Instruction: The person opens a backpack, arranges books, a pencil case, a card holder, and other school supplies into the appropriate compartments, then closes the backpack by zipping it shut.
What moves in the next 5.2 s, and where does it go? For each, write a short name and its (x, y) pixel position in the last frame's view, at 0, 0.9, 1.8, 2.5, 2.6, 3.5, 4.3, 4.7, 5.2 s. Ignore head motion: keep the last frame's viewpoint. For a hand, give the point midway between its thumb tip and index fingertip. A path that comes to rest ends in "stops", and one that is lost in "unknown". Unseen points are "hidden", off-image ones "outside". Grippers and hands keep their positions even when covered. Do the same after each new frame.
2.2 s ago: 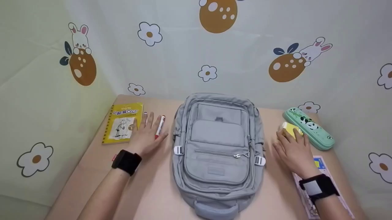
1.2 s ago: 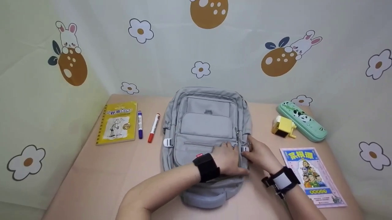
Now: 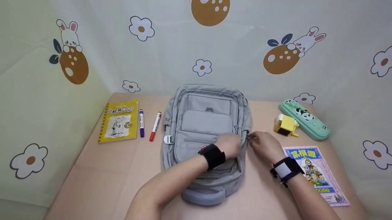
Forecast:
left hand: (232, 151) (232, 151) (233, 150) (236, 151) (237, 152) (234, 174) (228, 180) (228, 180) (223, 183)
right hand: (248, 140) (247, 140) (248, 152) (251, 157) (251, 159) (253, 164) (254, 169) (249, 178) (248, 179)

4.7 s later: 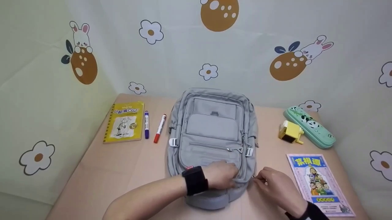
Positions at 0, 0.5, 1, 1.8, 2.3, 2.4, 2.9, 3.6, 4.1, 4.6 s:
left hand: (232, 186) (227, 188) (210, 188) (211, 187) (211, 187) (211, 187) (207, 188) (195, 185) (195, 185) (192, 186)
right hand: (253, 184) (252, 185) (252, 186) (249, 191) (238, 196) (235, 198) (243, 194) (241, 197) (224, 199) (220, 198)

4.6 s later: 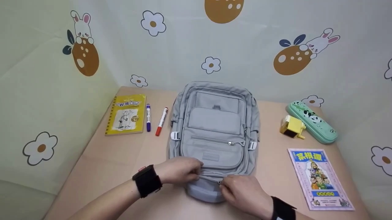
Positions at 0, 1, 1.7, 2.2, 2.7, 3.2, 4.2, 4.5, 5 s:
left hand: (194, 179) (183, 173) (183, 173) (182, 173) (182, 174) (197, 178) (197, 179) (193, 180) (191, 180)
right hand: (221, 191) (213, 190) (210, 184) (227, 180) stops

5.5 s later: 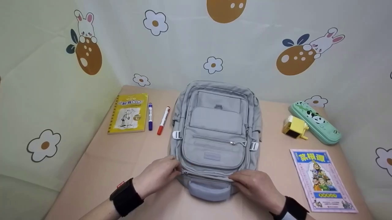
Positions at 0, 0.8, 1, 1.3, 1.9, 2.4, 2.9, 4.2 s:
left hand: (178, 174) (180, 177) (178, 177) (180, 177) (178, 175) (164, 164) (168, 161) (179, 159)
right hand: (228, 183) (213, 183) (208, 183) (204, 183) (206, 185) (206, 186) (208, 180) (198, 169)

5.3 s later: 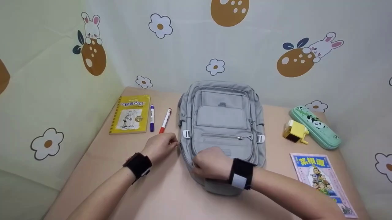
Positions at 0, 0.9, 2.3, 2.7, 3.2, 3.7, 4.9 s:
left hand: (175, 147) (175, 140) (178, 131) (178, 132) (186, 154) (187, 137) (187, 125)
right hand: (197, 170) (190, 159) (237, 161) (256, 158) (258, 159) (260, 155) (257, 129)

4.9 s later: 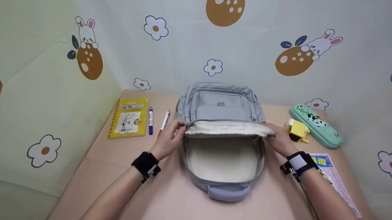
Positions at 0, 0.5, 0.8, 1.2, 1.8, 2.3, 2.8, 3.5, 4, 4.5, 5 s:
pink illustrated book: (328, 180) (328, 180) (328, 180) (328, 180) (328, 180) (322, 184) (308, 181) (308, 180) (311, 180) (299, 177) (252, 173)
left hand: (184, 128) (196, 129) (193, 128) (191, 122) stops
right hand: (257, 130) (256, 123) (253, 118) (257, 125) (307, 157) (321, 177) (306, 172) (307, 170) (320, 163) (307, 162) (260, 156)

